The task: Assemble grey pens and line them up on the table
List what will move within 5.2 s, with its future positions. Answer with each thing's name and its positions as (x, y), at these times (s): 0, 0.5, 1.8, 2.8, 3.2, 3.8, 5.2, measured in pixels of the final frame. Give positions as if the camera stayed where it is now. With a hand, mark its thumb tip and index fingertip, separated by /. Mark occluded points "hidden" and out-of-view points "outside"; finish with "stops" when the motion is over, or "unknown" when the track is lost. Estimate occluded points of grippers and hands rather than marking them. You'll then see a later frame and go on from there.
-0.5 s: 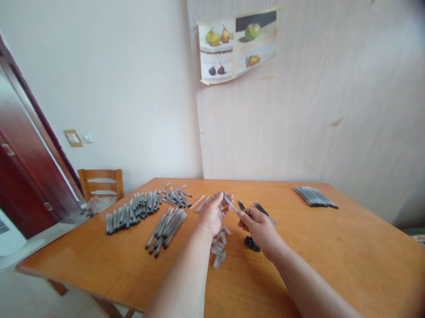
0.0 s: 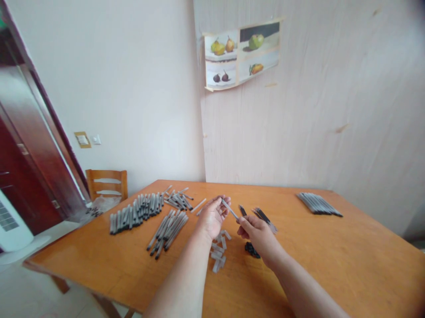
grey pen: (230, 209) (231, 209) (237, 217) (240, 222) (243, 227) (250, 223) (255, 211)
left hand: (222, 200)/(222, 198) (222, 200)/(222, 198) (232, 206)/(231, 204) (235, 208)/(236, 206) (235, 208)/(237, 207) (236, 216)/(236, 213) (232, 205)/(227, 206)
right hand: (239, 219)/(240, 226) (237, 220)/(239, 224) (235, 223)/(238, 229) (237, 219)/(241, 227) (240, 220)/(241, 229) (246, 215)/(247, 222) (255, 209)/(260, 211)

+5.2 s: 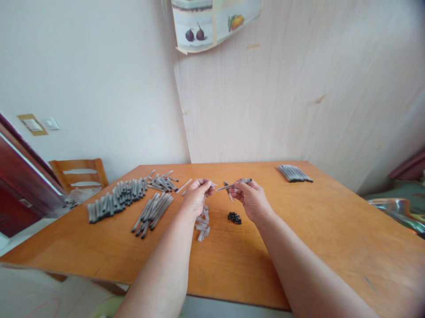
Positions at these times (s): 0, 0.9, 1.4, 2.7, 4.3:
translucent pen cap: (212, 185) (214, 185) (217, 184) (220, 185) (215, 176)
left hand: (212, 182)/(209, 183) (216, 183)/(214, 184) (219, 184)/(217, 186) (221, 185)/(218, 187) (205, 181)/(201, 179)
right hand: (234, 183)/(239, 184) (235, 182)/(240, 183) (237, 180)/(242, 181) (236, 182)/(241, 184) (239, 192)/(237, 195)

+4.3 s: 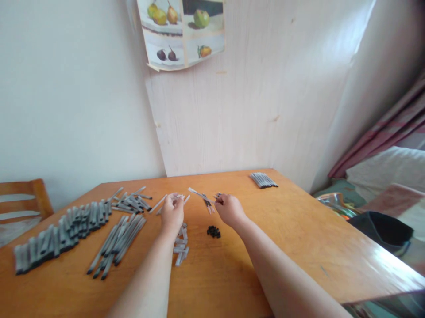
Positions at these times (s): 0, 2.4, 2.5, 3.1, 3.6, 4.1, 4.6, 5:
grey pen: (207, 197) (267, 180) (267, 179) (268, 179) (268, 180) hidden hidden hidden
right hand: (218, 205)/(216, 208) (268, 184)/(269, 186) (269, 183)/(270, 186) (270, 185)/(271, 188) (274, 184)/(273, 185) (274, 184)/(273, 184) (267, 183)/(268, 182) (250, 187)/(249, 187)

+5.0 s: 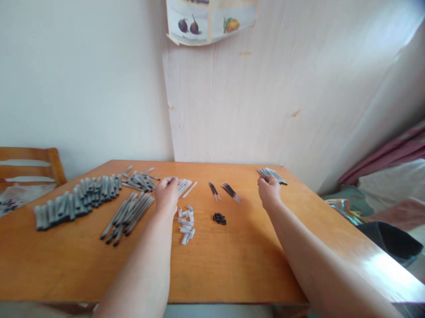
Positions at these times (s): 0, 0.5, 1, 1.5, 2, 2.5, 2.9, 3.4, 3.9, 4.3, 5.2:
translucent grey pen barrel: (190, 189) (190, 189) (190, 189) (190, 189) (192, 187) (182, 175) (187, 175) (192, 176) (194, 177) (196, 180) (198, 189)
black ink refill: hidden hidden hidden hidden hidden hidden hidden hidden (228, 191) (226, 181) (225, 186)
left hand: (178, 178)/(177, 179) (169, 173)/(169, 171) (182, 186)/(181, 186) (187, 193)/(185, 195) (184, 193)/(184, 194) (190, 181)/(191, 179) (188, 179)/(190, 174) (194, 180)/(194, 176) (195, 180)/(196, 176) (197, 184)/(199, 179) (202, 190)/(207, 188)
right hand: (259, 180)/(257, 179) (240, 189)/(239, 186) (236, 189)/(235, 187) (235, 189)/(233, 188) (235, 189)/(233, 187) (239, 189)/(237, 188) (241, 194)/(240, 196) (238, 197)/(238, 199) (238, 197)/(238, 198) (236, 191)/(236, 192) (240, 188)/(242, 184)

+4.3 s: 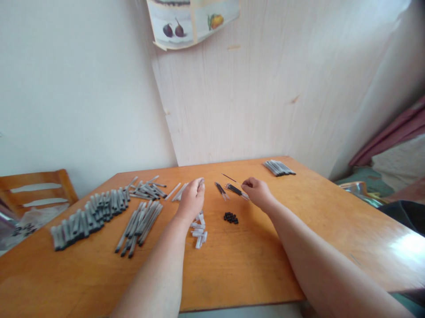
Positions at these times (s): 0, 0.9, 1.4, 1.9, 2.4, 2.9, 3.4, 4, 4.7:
translucent grey pen barrel: (201, 183) (205, 190) (211, 194) (215, 197) (215, 203) stops
black ink refill: (232, 179) (232, 184) (229, 188) (226, 191) (223, 195) hidden hidden hidden hidden
left hand: (203, 186)/(204, 181) (209, 192)/(214, 189) (215, 195)/(220, 193) (224, 197)/(228, 200) (225, 195)/(227, 200) stops
right hand: (243, 188)/(243, 189) (247, 185)/(249, 180) (244, 184)/(247, 183) (236, 186)/(235, 187) (229, 192)/(231, 194) (230, 191)/(230, 194) (233, 195)/(234, 196) (243, 222)/(239, 223) (240, 222)/(238, 222)

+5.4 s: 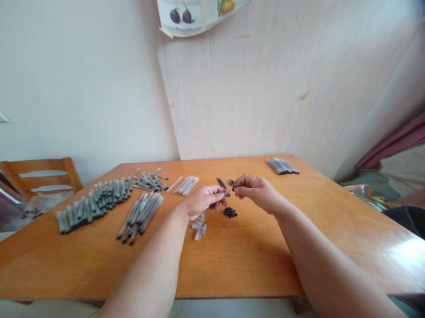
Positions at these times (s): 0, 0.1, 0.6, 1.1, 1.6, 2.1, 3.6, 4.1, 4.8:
translucent grey pen barrel: (219, 200) (219, 199) (220, 199) (220, 199) (220, 198) (221, 197) (214, 185) stops
left hand: (227, 195)/(230, 197) (227, 196)/(230, 197) (228, 196)/(230, 198) (229, 197)/(230, 200) (228, 195)/(230, 200) (230, 198)/(232, 202) (207, 174)/(208, 176) (208, 175)/(205, 177) (204, 175)/(202, 175)
right hand: (235, 191)/(236, 189) (235, 191)/(235, 189) (234, 193)/(234, 191) (232, 193)/(233, 192) (232, 192)/(233, 193) (230, 190)/(235, 198) (221, 196)/(225, 199) (222, 193)/(226, 200) (223, 193)/(227, 194)

